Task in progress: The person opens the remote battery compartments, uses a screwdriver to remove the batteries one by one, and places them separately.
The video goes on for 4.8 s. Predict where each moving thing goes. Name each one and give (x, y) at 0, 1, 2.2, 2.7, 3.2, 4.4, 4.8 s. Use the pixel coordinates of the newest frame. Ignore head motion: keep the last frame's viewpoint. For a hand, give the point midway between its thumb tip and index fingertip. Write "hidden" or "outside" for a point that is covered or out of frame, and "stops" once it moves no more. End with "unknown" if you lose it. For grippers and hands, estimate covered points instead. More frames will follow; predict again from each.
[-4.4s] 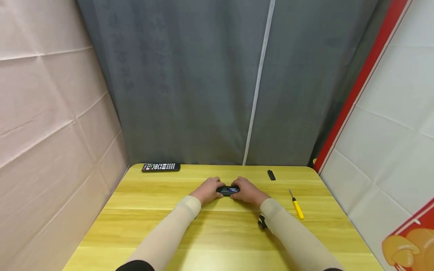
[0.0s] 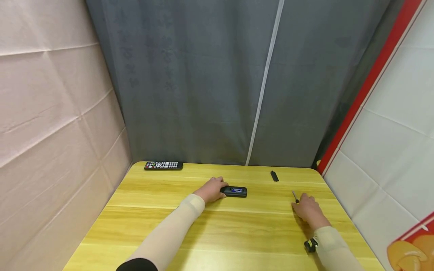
yellow-handled screwdriver: (299, 204) (299, 204) (299, 204) (294, 202) (286, 198) (265, 192) (261, 191)
right hand: (301, 204) (301, 205) (299, 207) (293, 203) (283, 200) (260, 196) (255, 195)

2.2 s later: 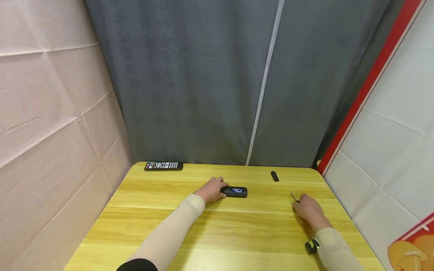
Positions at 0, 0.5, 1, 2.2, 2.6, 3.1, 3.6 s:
yellow-handled screwdriver: (300, 204) (294, 202) (286, 197) (265, 192) (261, 190) (256, 189) hidden
right hand: (299, 206) (293, 203) (283, 200) (261, 196) (256, 194) (253, 193) unknown

